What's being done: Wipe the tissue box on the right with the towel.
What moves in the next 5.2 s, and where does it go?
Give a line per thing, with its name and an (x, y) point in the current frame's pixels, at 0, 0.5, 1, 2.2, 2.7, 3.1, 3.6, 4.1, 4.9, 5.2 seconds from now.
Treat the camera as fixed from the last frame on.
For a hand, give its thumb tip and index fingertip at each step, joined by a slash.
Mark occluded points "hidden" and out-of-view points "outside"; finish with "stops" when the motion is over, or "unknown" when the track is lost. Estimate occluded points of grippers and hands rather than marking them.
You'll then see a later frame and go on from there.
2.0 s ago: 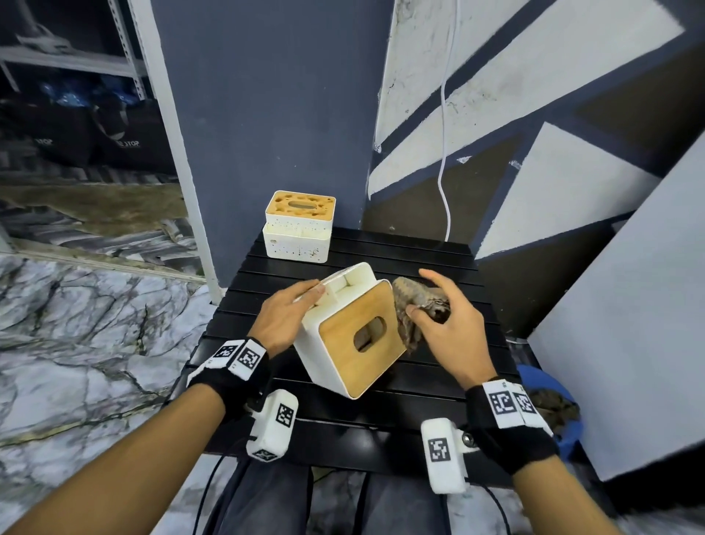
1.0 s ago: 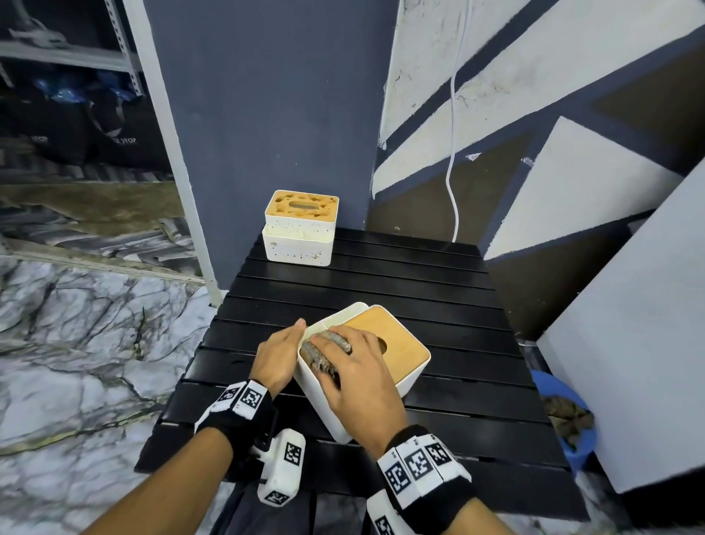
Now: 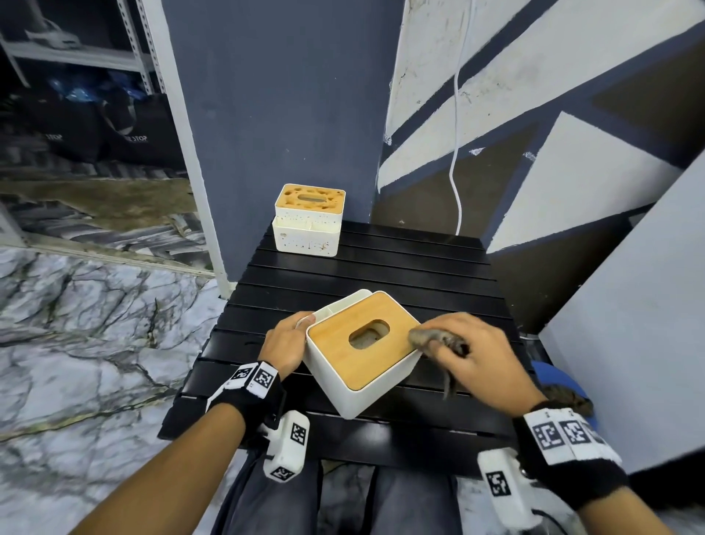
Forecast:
white tissue box with plain wooden lid: (361, 352) (364, 350) (353, 343) (364, 342) (362, 343) (363, 344) (363, 345) (363, 335) (355, 326) (354, 327)
grey-brown towel: (438, 346) (447, 385) (440, 395) (396, 371) (416, 325) (405, 394) (430, 377) (446, 388) stops
left hand: (309, 313)/(320, 315) (309, 311)/(322, 311) (324, 305)/(319, 295) (383, 332)/(387, 307) (383, 335)/(387, 311) (385, 334)/(387, 307) (387, 333)/(386, 302) (368, 298)/(373, 279) (332, 325)/(340, 288) (318, 355)/(332, 303)
right hand: (423, 345)/(414, 337) (435, 355)/(439, 341) (396, 315)/(410, 299) (393, 372)/(403, 348) (413, 326)/(425, 308) (406, 390)/(405, 359) (425, 381)/(430, 358) (348, 371)/(371, 338) (362, 363)/(387, 313) (358, 375)/(383, 320)

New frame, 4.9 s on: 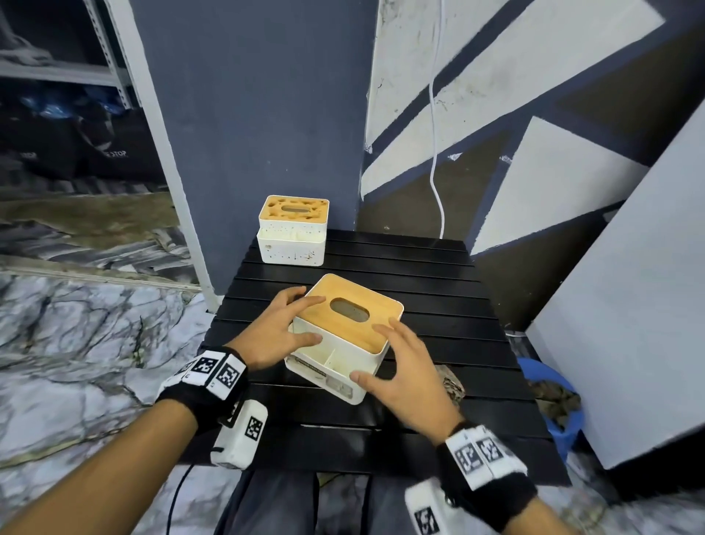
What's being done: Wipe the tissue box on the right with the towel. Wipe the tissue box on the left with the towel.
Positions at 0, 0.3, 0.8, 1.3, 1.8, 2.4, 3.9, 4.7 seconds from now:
white tissue box with plain wooden lid: (343, 336) (342, 336) (352, 320) (380, 297) (413, 270) (425, 247) (431, 241) (431, 241)
left hand: (320, 336)/(326, 299) (308, 366)/(319, 313) (322, 352)/(327, 305) (352, 320)/(357, 282) (388, 289)/(391, 260) (405, 263)/(407, 240) (315, 227)/(310, 202) (273, 247)/(267, 218)
right hand: (351, 373)/(374, 321) (348, 385)/(371, 328) (381, 355)/(380, 311) (412, 328)/(406, 288) (443, 296)/(439, 266) (454, 267)/(450, 242) (357, 231)/(361, 207) (315, 249)/(321, 218)

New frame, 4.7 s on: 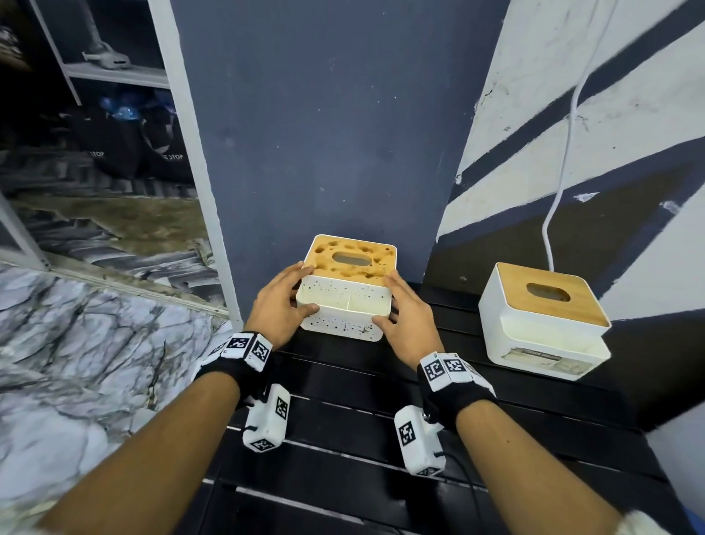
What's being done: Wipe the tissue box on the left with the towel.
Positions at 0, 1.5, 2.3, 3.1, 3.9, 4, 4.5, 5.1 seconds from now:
speckled white tissue box with stained wooden lid: (346, 288) (442, 484) outside (449, 500) (451, 502) (451, 503) (452, 504) (453, 509)
grey-brown towel: outside outside outside (496, 483) (492, 482) (488, 453) (489, 475) (486, 458)
left hand: (315, 311)/(311, 269) outside/(390, 465) outside/(403, 528) (442, 447)/(397, 385) (434, 450)/(397, 398) (433, 450)/(397, 398) (434, 450)/(398, 401) (437, 456)/(399, 402)
right hand: (373, 321)/(384, 275) outside/(517, 490) outside outside/(543, 507) outside/(529, 516) outside/(525, 474) outside/(525, 507) outside/(519, 474)

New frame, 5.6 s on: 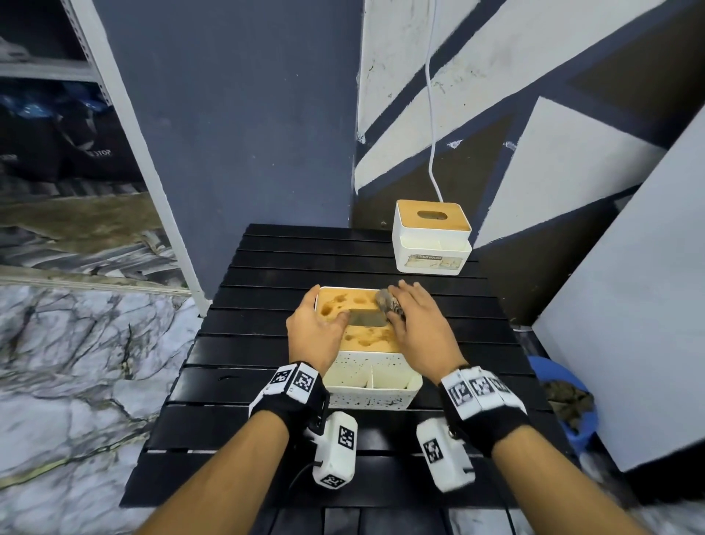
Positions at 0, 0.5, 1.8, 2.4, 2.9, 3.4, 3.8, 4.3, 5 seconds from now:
speckled white tissue box with stained wooden lid: (363, 345) (363, 347) (355, 349) (358, 349) (355, 347) (362, 349) (360, 348) (360, 347) (350, 353)
grey-brown towel: (388, 302) (389, 299) (371, 322) (377, 341) (374, 327) (370, 292) (385, 356) (374, 294) (390, 332)
left hand: (346, 307)/(320, 283) (346, 309)/(319, 283) (352, 313)/(319, 285) (352, 315)/(319, 286) (352, 313)/(317, 286) (351, 316)/(321, 285) (357, 315)/(323, 287) (353, 312)/(326, 281) (349, 335)/(313, 309)
right hand: (391, 310)/(391, 283) (390, 308)/(388, 284) (372, 329)/(369, 301) (375, 347)/(372, 318) (371, 329)/(367, 304) (366, 296)/(366, 276) (380, 364)/(374, 331) (368, 299)/(366, 278) (384, 333)/(387, 310)

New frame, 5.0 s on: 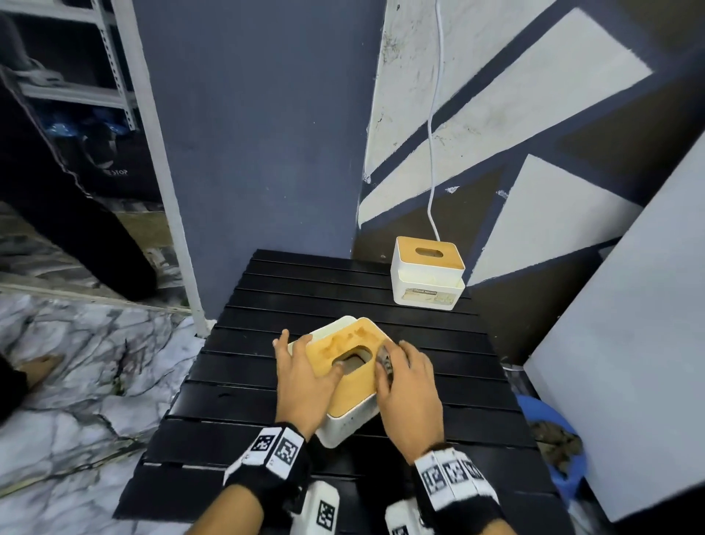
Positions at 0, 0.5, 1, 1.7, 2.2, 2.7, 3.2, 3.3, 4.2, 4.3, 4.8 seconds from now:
speckled white tissue box with stained wooden lid: (346, 377) (354, 388) (354, 389) (356, 390) (359, 392) (356, 391) (349, 386) (352, 387) (356, 400) stops
grey-brown towel: (384, 359) (390, 384) (390, 379) (391, 377) (384, 343) (393, 382) (367, 395) (369, 404) (357, 336) (356, 338) (369, 368)
left hand: (346, 360)/(314, 333) (347, 370)/(350, 340) (346, 367)/(343, 336) (348, 369)/(341, 336) (347, 369)/(342, 337) (351, 363)/(340, 331) (344, 369)/(294, 347) (342, 367)/(293, 343) (347, 360)/(345, 329) stops
right hand: (379, 359)/(383, 338) (384, 387)/(382, 358) (385, 382)/(382, 352) (386, 381)/(383, 353) (380, 343)/(382, 323) (388, 386)/(384, 355) (363, 397)/(367, 367) (363, 405)/(366, 372) (358, 344)/(356, 317) (356, 343)/(353, 316) (365, 371)/(361, 344)

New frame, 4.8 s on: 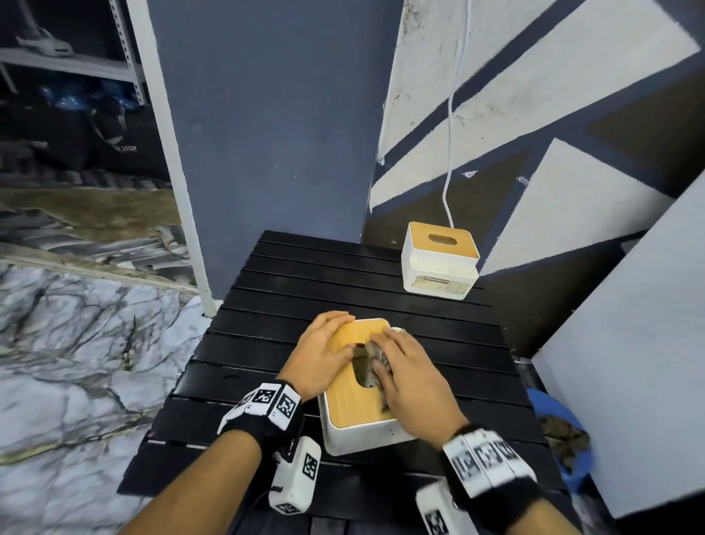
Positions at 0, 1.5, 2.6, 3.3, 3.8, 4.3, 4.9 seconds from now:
speckled white tissue box with stained wooden lid: (359, 386) (361, 391) (366, 397) (362, 373) (363, 375) (355, 369) (351, 368)
grey-brown towel: (378, 357) (383, 373) (389, 401) (464, 343) (415, 376) (384, 328) (384, 360)
left hand: (353, 343)/(354, 314) (356, 344)/(359, 316) (370, 340)/(356, 318) (373, 317)/(343, 290) (341, 311)/(339, 293) (342, 302)/(348, 285) (341, 303)/(347, 285)
right hand: (374, 360)/(370, 332) (379, 377)/(372, 346) (386, 399)/(377, 367) (461, 329)/(452, 303) (414, 366)/(406, 337) (381, 327)/(383, 301) (381, 362)/(380, 333)

